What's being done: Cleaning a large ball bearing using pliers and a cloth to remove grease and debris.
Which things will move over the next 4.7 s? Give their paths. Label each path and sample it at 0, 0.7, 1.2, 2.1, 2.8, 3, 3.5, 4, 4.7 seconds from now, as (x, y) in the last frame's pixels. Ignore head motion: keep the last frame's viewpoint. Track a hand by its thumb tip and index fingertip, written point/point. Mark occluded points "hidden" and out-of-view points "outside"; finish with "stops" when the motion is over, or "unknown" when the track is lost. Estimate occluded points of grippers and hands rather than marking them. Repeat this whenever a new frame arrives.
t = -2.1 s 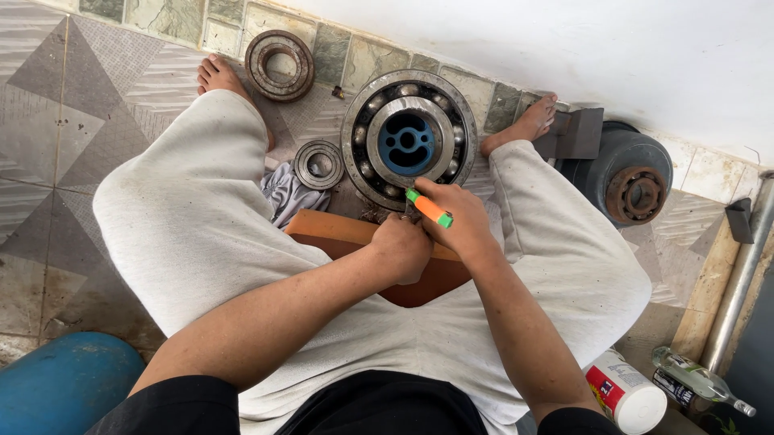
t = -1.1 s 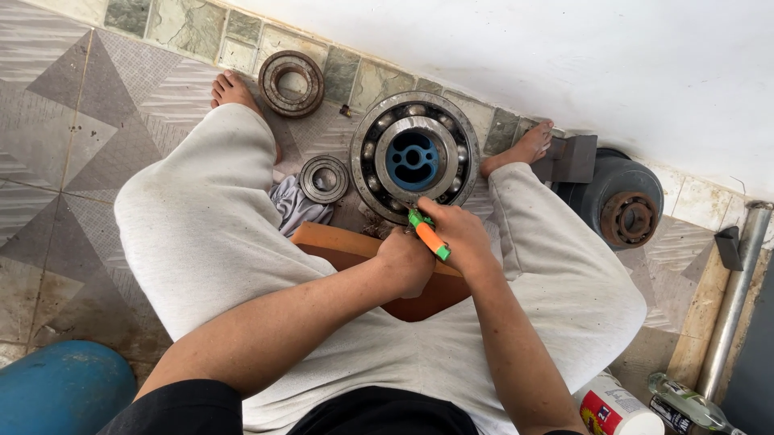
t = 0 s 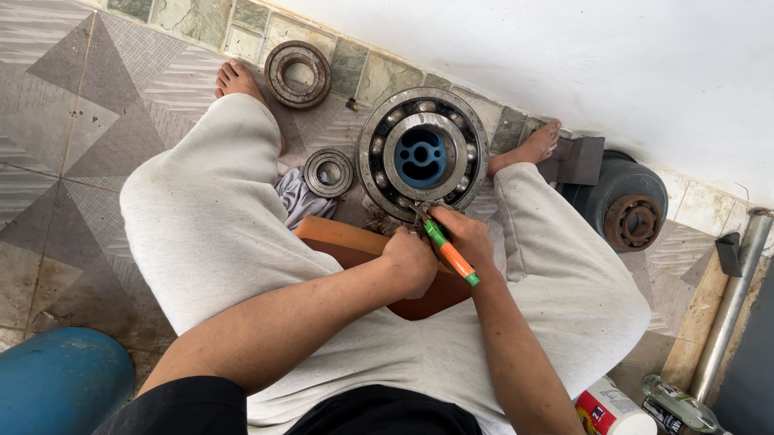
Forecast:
pliers with green and orange handles: (438, 238) (429, 233) (433, 238) (421, 241) (447, 227) (446, 211) (456, 217) (457, 216) (443, 215)
greasy grey cloth: (418, 219) (414, 221) (412, 222) (402, 218) (420, 223) (421, 225) (414, 223) (417, 223) (401, 219)
right hand: (432, 232)/(428, 220) (439, 223)/(435, 217) (439, 229)/(431, 216) (427, 232)/(418, 210) (437, 226)/(435, 224) (447, 218)/(425, 213) (432, 219)/(438, 230) (435, 217)/(438, 227) (426, 217)/(424, 223)

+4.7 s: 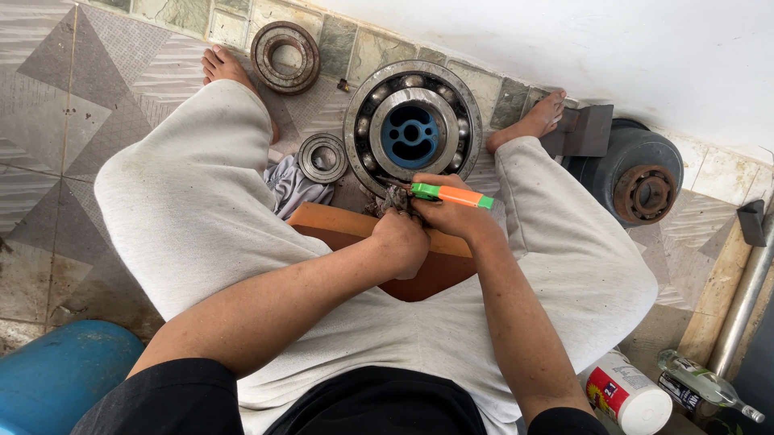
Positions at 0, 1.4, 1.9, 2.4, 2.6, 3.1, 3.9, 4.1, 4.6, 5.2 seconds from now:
pliers with green and orange handles: (435, 193) (533, 187) (454, 192) (432, 184) (424, 179) (436, 180) (524, 202) (569, 211) (499, 149) (471, 124)
greasy grey cloth: (395, 201) (470, 209) (426, 216) (414, 216) (412, 214) (418, 213) (475, 201) (471, 197) (437, 244) (443, 219)
left hand: (406, 253)/(409, 244) (462, 240)/(448, 226) (410, 265)/(423, 240) (403, 262)/(420, 243) (403, 261)/(419, 245) (405, 259)/(417, 246) (467, 213)/(444, 211) (456, 174)/(433, 189) (447, 310)/(429, 298) (450, 209)/(454, 209)
right hand: (418, 196)/(416, 202) (487, 198)/(468, 175) (422, 206)/(439, 197) (437, 192)/(419, 179) (439, 188)/(417, 179) (433, 194)/(418, 174) (502, 186)/(497, 188) (523, 206)/(531, 197) (505, 149)/(515, 134) (472, 225)/(464, 192)

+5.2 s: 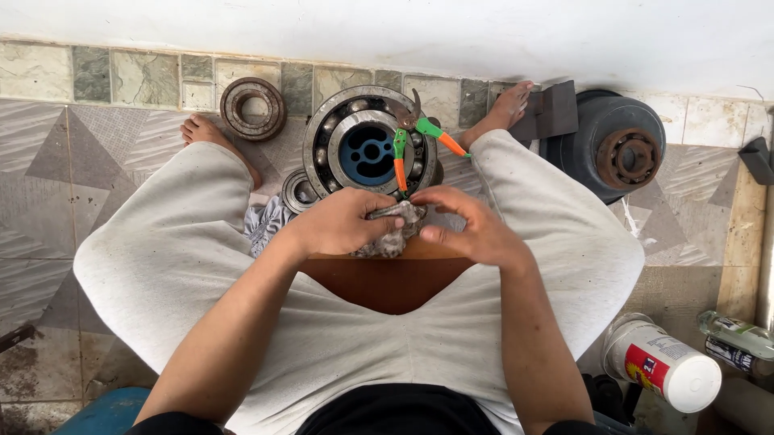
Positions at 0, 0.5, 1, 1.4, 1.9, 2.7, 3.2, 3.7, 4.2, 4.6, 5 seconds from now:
greasy grey cloth: (394, 230) (401, 220) (399, 217) (393, 231) (383, 211) (382, 211) (377, 217) (384, 216) (380, 216) stops
left hand: (395, 219)/(405, 217) (396, 212)/(388, 228) (378, 200)/(378, 214) (370, 225)/(365, 219) (339, 195)/(336, 183) (345, 189)/(337, 177) (333, 186)/(303, 128) stops
right hand: (420, 230)/(411, 199) (420, 208)/(415, 212) (429, 209)/(430, 213) (404, 218)/(404, 203) (390, 229)/(383, 202) (396, 232)/(383, 202) (394, 223)/(386, 202) (395, 228)/(381, 207) (386, 231)/(380, 205) (397, 225)/(386, 205) (391, 226)/(384, 201)

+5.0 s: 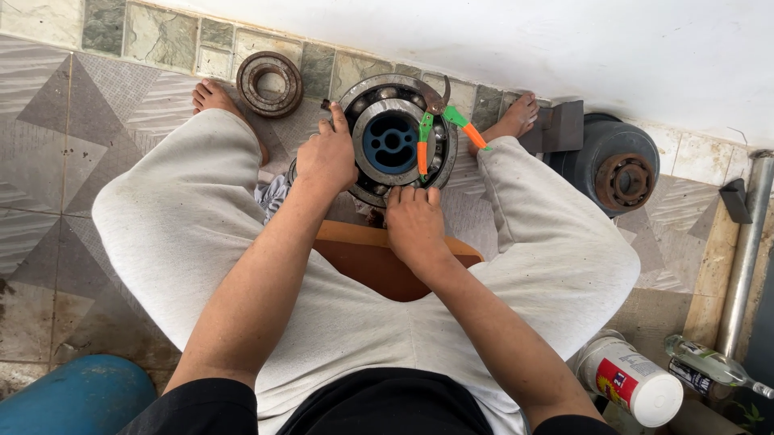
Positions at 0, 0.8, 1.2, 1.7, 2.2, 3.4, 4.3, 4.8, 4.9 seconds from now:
greasy grey cloth: (391, 205) (407, 211) (404, 204) (401, 206) (396, 207) (388, 212) (391, 211) (386, 209) (383, 208)
right hand: (402, 215)/(398, 190) (407, 216)/(401, 193) (408, 220)/(405, 191) (412, 212)/(397, 198) (409, 219)/(393, 200) (394, 220)/(398, 192) (398, 215)/(395, 189) (388, 225)/(397, 189) (389, 224)/(395, 189)

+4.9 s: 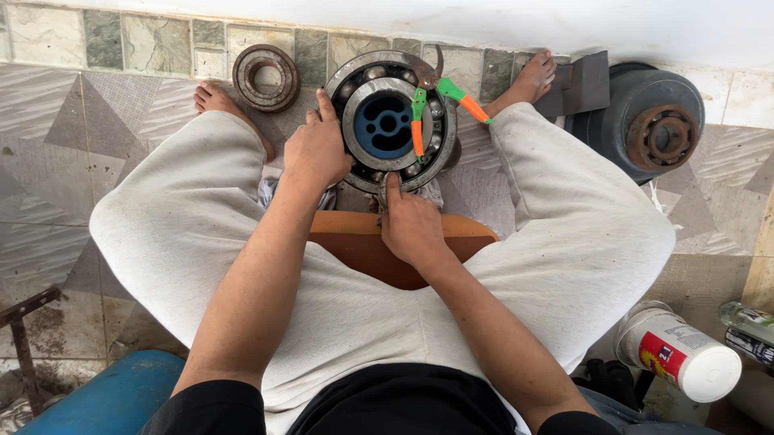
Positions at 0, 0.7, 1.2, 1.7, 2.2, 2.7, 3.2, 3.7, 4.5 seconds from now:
greasy grey cloth: (382, 196) (378, 188) (392, 199) (389, 190) (371, 194) (373, 187) (407, 199) (415, 199) (392, 194)
left hand: (349, 159)/(320, 94) (346, 156)/(320, 96) (344, 157)/(320, 92) (337, 154)/(321, 96) (341, 156)/(320, 96) (342, 155)/(321, 96) (341, 154)/(321, 97) (418, 180)/(421, 157) (398, 169)/(394, 177)
right hand: (390, 212)/(394, 174) (386, 217)/(376, 186) (408, 207)/(394, 179) (391, 208)/(390, 183) (380, 210)/(369, 179) (386, 208)/(369, 179) (414, 195)/(408, 174) (437, 189)/(426, 164) (406, 187)/(409, 184)

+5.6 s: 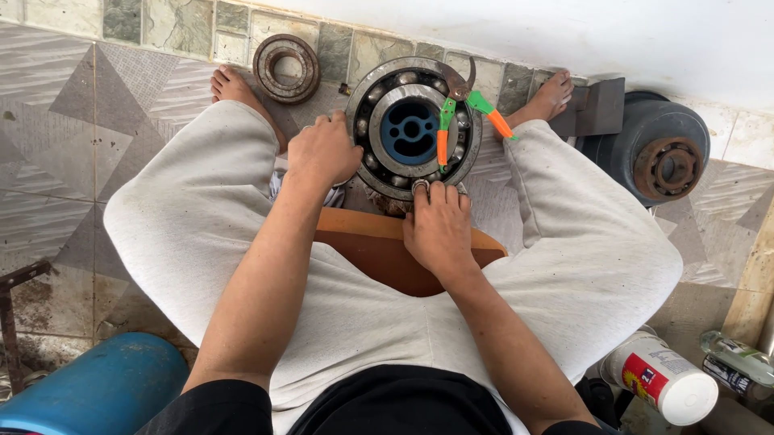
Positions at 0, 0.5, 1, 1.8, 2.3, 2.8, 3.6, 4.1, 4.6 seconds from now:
greasy grey cloth: (421, 192) (414, 191) (409, 196) (417, 195) (411, 191) (403, 190) (408, 193) (403, 191) (397, 192)
left hand: (357, 148)/(338, 124) (345, 149)/(338, 119) (345, 147)/(337, 120) (348, 149)/(340, 122) (351, 146)/(341, 123) (365, 131)/(341, 126) (351, 144)/(337, 125) (346, 147)/(338, 122) (351, 142)/(338, 124)
right hand: (411, 218)/(421, 191) (397, 214)/(410, 187) (410, 220)/(407, 199) (419, 216)/(414, 198) (414, 204)/(414, 196) (400, 212)/(404, 198) (414, 217)/(406, 195) (412, 214)/(401, 196) (403, 216)/(394, 189)

